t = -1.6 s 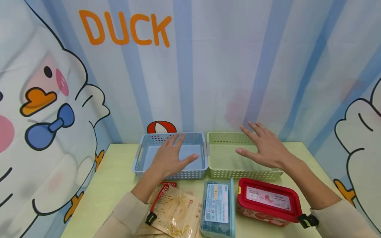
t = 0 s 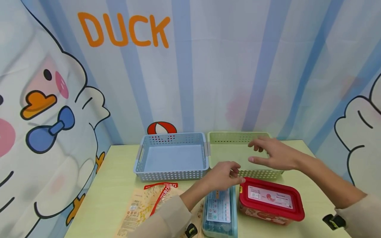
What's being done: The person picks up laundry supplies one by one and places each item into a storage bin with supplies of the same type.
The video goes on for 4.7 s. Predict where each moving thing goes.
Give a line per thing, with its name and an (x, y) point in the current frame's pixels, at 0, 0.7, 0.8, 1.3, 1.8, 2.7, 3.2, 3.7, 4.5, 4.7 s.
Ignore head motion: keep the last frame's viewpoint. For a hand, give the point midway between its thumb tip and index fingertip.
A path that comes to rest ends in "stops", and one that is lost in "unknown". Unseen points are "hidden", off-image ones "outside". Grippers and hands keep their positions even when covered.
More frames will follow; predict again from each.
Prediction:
red-lidded laundry pod box: (270, 201) (270, 201) (270, 201) (271, 200) (270, 200) (270, 200) (271, 202) (275, 197) (269, 182) (266, 178)
left hand: (239, 169) (242, 178) (243, 178) (244, 178) (244, 178) (244, 178) (244, 177) (247, 173) (234, 166) (231, 168)
right hand: (244, 152) (253, 173) (254, 176) (261, 180) (261, 181) (261, 180) (264, 183) (265, 179) (266, 168) (263, 164)

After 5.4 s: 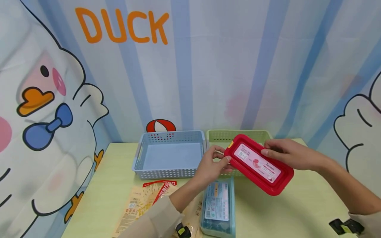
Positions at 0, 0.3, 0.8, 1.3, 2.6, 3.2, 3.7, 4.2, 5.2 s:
red-lidded laundry pod box: (258, 165) (253, 157) (242, 143) (242, 133) (246, 144) (246, 147) stops
left hand: (226, 152) (223, 145) (228, 145) (227, 132) (233, 141) (233, 144) stops
right hand: (257, 155) (255, 149) (246, 139) (246, 131) (249, 140) (248, 143) stops

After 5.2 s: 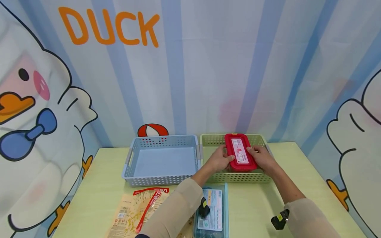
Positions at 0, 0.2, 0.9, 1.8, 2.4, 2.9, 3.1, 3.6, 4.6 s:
left hand: (228, 148) (228, 149) (228, 151) (227, 154) (226, 169) (223, 182) (223, 188) (224, 196) (226, 194)
right hand: (242, 148) (242, 148) (243, 149) (244, 153) (240, 162) (234, 174) (230, 182) (226, 193) (225, 199)

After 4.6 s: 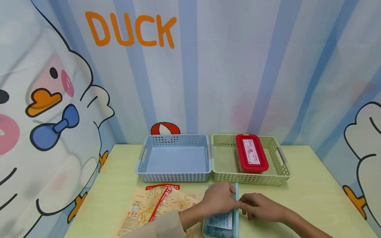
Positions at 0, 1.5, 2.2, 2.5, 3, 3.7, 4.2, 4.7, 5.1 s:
teal-lidded laundry pod box: (221, 215) (224, 210) (227, 200) (228, 194) (227, 183) (228, 170) (227, 150) (226, 141) (226, 139)
left hand: (237, 194) (225, 185) (221, 176) (219, 171) (215, 162) (212, 152) (211, 134) (211, 127) (211, 126)
right hand: (235, 199) (233, 194) (233, 182) (234, 177) (234, 169) (235, 157) (235, 138) (233, 130) (232, 127)

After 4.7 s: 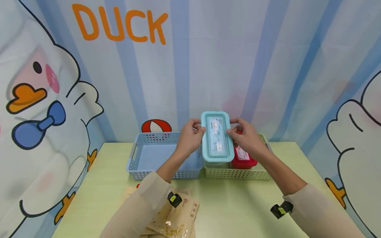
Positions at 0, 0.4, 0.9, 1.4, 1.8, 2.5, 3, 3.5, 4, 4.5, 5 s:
teal-lidded laundry pod box: (217, 138) (217, 136) (217, 141) (216, 147) stops
left hand: (202, 124) (203, 123) (204, 130) (205, 139) (204, 143) (203, 138) stops
right hand: (224, 127) (223, 125) (222, 129) (223, 141) (220, 144) stops

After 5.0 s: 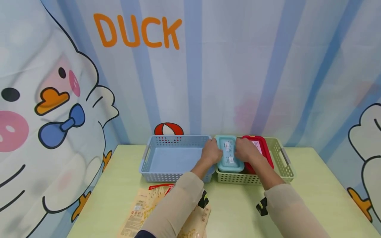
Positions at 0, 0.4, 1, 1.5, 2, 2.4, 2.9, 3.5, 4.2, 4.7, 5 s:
glossy beige pouch with yellow flowers: (195, 223) (195, 223) (195, 223) (195, 223) (195, 223) (195, 223) (195, 223) (195, 223) (195, 223) (176, 215) (177, 216)
left hand: (216, 142) (216, 141) (216, 142) (216, 141) (215, 141) (215, 144) (209, 147) (196, 176) (191, 193) (188, 190) (187, 190)
right hand: (232, 149) (232, 149) (232, 149) (232, 148) (233, 147) (232, 146) (225, 147) (209, 158) (202, 185) (200, 198) (200, 201)

